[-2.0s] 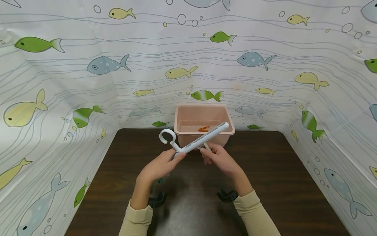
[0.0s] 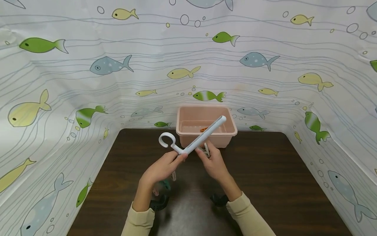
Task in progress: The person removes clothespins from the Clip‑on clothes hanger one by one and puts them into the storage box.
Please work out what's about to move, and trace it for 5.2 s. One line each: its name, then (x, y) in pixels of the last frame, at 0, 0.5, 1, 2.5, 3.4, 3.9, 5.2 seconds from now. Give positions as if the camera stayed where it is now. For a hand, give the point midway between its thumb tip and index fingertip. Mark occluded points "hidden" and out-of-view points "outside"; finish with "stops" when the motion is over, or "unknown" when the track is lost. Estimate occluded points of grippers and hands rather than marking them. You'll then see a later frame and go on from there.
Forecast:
light gray clothespin: (207, 149) (209, 149) (212, 151) (219, 145) (216, 124) (212, 119) hidden
right hand: (194, 150) (197, 154) (203, 158) (216, 140) (210, 124) (204, 119) (210, 117)

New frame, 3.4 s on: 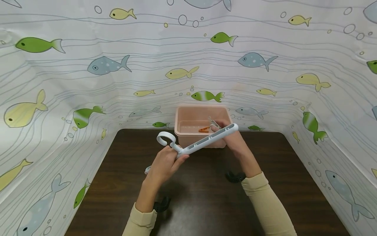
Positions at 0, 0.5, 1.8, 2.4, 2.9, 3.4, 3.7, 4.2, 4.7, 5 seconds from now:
white clip-on clothes hanger: (183, 152) (184, 153) (184, 152) (183, 150) (183, 150) (185, 151) (186, 155) (187, 158) (188, 156) (192, 153)
right hand: (209, 124) (202, 119) (208, 117) (225, 110) (225, 118) (219, 133) (213, 145) (204, 156) (206, 156) (209, 154)

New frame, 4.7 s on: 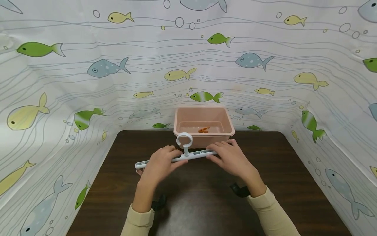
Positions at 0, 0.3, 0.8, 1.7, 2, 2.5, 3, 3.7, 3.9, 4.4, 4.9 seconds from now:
white clip-on clothes hanger: (187, 156) (191, 153) (196, 152) (204, 153) (209, 149) (216, 145) (218, 145) (217, 146) (217, 147) stops
pink clothespin: (140, 172) hidden hidden hidden hidden (170, 140) (171, 139) (169, 139) (167, 140) (165, 140) (164, 142)
teal clothespin: hidden hidden hidden hidden (173, 152) (182, 147) (183, 146) (182, 147) (182, 149) (182, 153) (182, 154)
left hand: (181, 161) (176, 158) (177, 155) (183, 150) (178, 146) (167, 135) (167, 134) (169, 141) (167, 141) (169, 143) (171, 144)
right hand: (204, 156) (208, 154) (208, 156) (202, 158) (208, 155) (216, 152) (217, 151) (216, 152) (215, 153) (216, 153) (218, 154)

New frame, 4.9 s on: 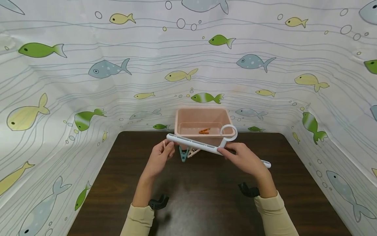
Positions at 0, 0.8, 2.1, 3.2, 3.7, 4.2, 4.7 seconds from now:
white clip-on clothes hanger: (219, 151) (218, 153) (213, 160) (215, 157) (218, 155) (221, 156) (225, 156)
pink clothespin: (165, 143) (164, 143) (165, 145) (166, 141) (168, 139) (171, 135) (181, 129)
teal clothespin: (183, 155) (182, 156) (176, 159) (179, 154) (183, 151) (184, 151) (189, 150)
left hand: (172, 145) (171, 144) (164, 144) (165, 141) (167, 141) (171, 134) (179, 136)
right hand: (219, 156) (214, 158) (209, 167) (211, 163) (213, 161) (216, 162) (221, 162)

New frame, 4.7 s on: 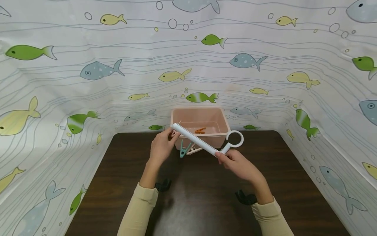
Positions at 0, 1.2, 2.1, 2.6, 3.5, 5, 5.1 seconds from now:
pink clothespin: (176, 129) (187, 119) hidden hidden hidden hidden hidden
teal clothespin: (184, 150) (185, 156) (185, 153) (184, 146) (185, 144) (181, 142) (180, 143)
left hand: (174, 136) (185, 119) (183, 136) (186, 138) (194, 154) (188, 146) (188, 146)
right hand: (216, 161) (217, 165) (217, 163) (215, 156) (211, 154) (211, 158) (210, 158)

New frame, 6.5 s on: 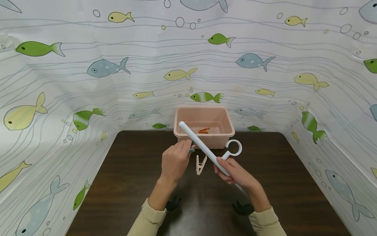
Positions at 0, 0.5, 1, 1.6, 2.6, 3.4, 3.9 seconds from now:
white clip-on clothes hanger: (220, 164) (217, 163) (217, 163) (218, 164) (231, 158) (236, 159) (239, 159)
teal clothespin: (192, 150) (190, 151) (188, 149) (186, 148) (191, 135) (194, 124) (198, 126)
left hand: (190, 145) (187, 147) (189, 148) (186, 146) (191, 135) (191, 127) (195, 126)
right hand: (215, 168) (211, 168) (212, 167) (212, 167) (225, 161) (231, 160) (234, 161)

